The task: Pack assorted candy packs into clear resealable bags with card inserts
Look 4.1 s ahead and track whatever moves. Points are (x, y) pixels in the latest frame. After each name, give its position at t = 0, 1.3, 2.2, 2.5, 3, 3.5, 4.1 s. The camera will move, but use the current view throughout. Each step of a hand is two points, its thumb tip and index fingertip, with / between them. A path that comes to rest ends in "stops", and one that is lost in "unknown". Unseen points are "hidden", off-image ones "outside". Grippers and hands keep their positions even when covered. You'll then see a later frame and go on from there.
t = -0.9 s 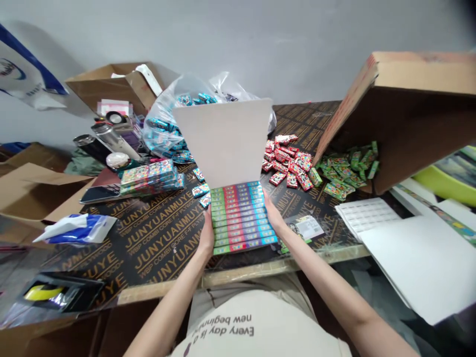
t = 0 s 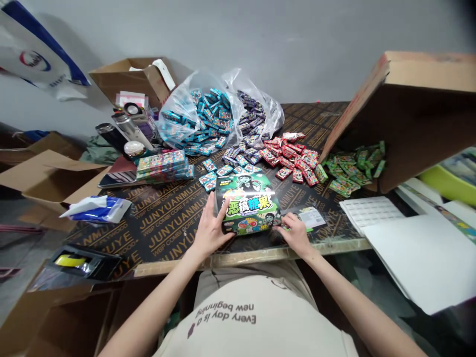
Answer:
green printed candy display box: (248, 205) (239, 196) (239, 192) (238, 192) (240, 193) (236, 192) (238, 196)
left hand: (233, 233)/(229, 200) (228, 219)/(244, 207) (224, 216)/(240, 206) (231, 221)/(240, 204) (249, 221)/(247, 192) (233, 215)/(220, 186) (230, 221)/(227, 198)
right hand: (276, 226)/(282, 231) (262, 222)/(250, 211) (254, 218)/(241, 213) (261, 211)/(255, 198) (266, 220)/(264, 225) (261, 218)/(261, 222) (266, 214)/(271, 201)

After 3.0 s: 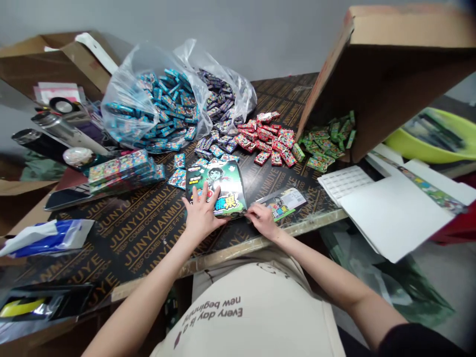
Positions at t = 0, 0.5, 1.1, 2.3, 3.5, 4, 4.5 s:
green printed candy display box: (216, 189) (211, 189) (214, 193) (207, 244) (207, 244) (207, 244) (218, 243)
strip of clear tape: hidden hidden hidden hidden (69, 305) (146, 310) (231, 275)
left hand: (229, 217)/(222, 187) (211, 214)/(191, 186) (209, 221)/(200, 198) (92, 317)/(49, 331) (60, 309)/(53, 308) (152, 307)/(159, 285) (226, 272)/(230, 251)
right hand: (247, 213)/(246, 217) (242, 212)/(242, 215) (246, 206)/(250, 192) unknown

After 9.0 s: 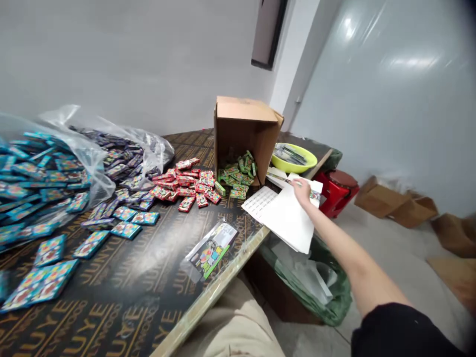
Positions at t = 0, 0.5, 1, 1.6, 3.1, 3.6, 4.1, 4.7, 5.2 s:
stack of clear bags with card inserts: hidden hidden hidden (289, 152) (293, 151) (292, 153) (293, 148) (294, 153) (302, 135)
right hand: (293, 181)/(292, 180) (289, 152)/(295, 144) (283, 154)/(285, 143) (296, 150)/(297, 142) (291, 145)/(292, 149) (285, 152)/(289, 151) (289, 141)/(292, 147) (305, 148)/(305, 146) (305, 136)/(304, 136)

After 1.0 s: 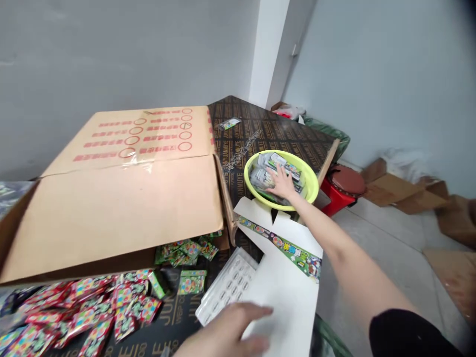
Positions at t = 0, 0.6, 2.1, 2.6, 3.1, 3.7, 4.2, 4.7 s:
stack of clear bags with card inserts: hidden (277, 175) (284, 177) (282, 182) (283, 180) (285, 182) (298, 180) outside
left hand: (269, 353)/(272, 315) (282, 216)/(278, 202) (278, 182)/(270, 180) (276, 180)/(272, 179) (276, 177)/(274, 175) (272, 180)/(270, 176) (287, 181)/(290, 177) outside/(237, 354)
right hand: (267, 189)/(269, 169) (289, 172)/(290, 158) (280, 164)/(283, 165) (271, 181)/(278, 172) (277, 169)/(281, 172) (303, 167)/(303, 162) (304, 188)/(301, 181) (224, 348)/(223, 332)

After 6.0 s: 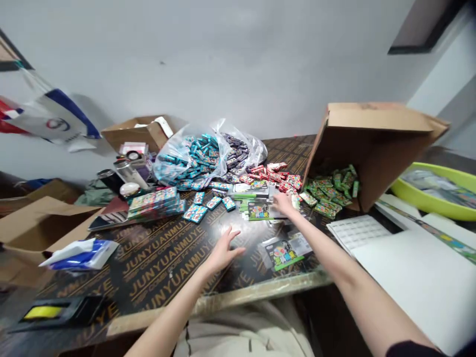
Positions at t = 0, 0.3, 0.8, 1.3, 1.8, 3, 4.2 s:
clear bag with card insert: (264, 210) (214, 261) (187, 325) (182, 281) (199, 268) (204, 253) (202, 254)
left hand: (243, 249)/(240, 231) (202, 249)/(215, 233) (198, 281)/(219, 266) (202, 263)/(215, 248) (204, 249)/(211, 254) (208, 236)/(212, 231) (200, 243)/(207, 239)
right hand: (269, 204)/(274, 201) (234, 250)/(237, 247) (203, 272)/(209, 249) (208, 257)/(212, 247) (211, 238)/(212, 237) (226, 227)/(225, 222) unknown

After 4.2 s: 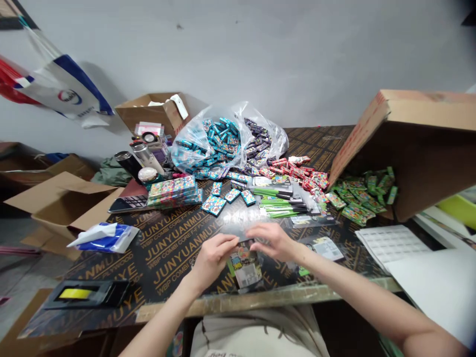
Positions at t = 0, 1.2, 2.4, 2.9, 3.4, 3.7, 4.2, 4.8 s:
clear bag with card insert: (244, 265) (202, 256) (213, 250) (216, 252) (216, 261) (216, 261) (215, 254) (212, 254)
blue candy pack: (248, 197) (242, 233) (244, 247) hidden hidden hidden hidden hidden
purple candy pack: hidden (237, 185) (237, 185) (237, 185) (236, 235) (252, 235) (249, 248) (248, 258)
left hand: (233, 246)/(240, 241) (217, 270)/(217, 241) (224, 265)/(223, 226) (228, 270)/(228, 232) (232, 226)/(235, 232) (246, 237)/(244, 232) (222, 268)/(217, 231) (217, 270)/(213, 230)

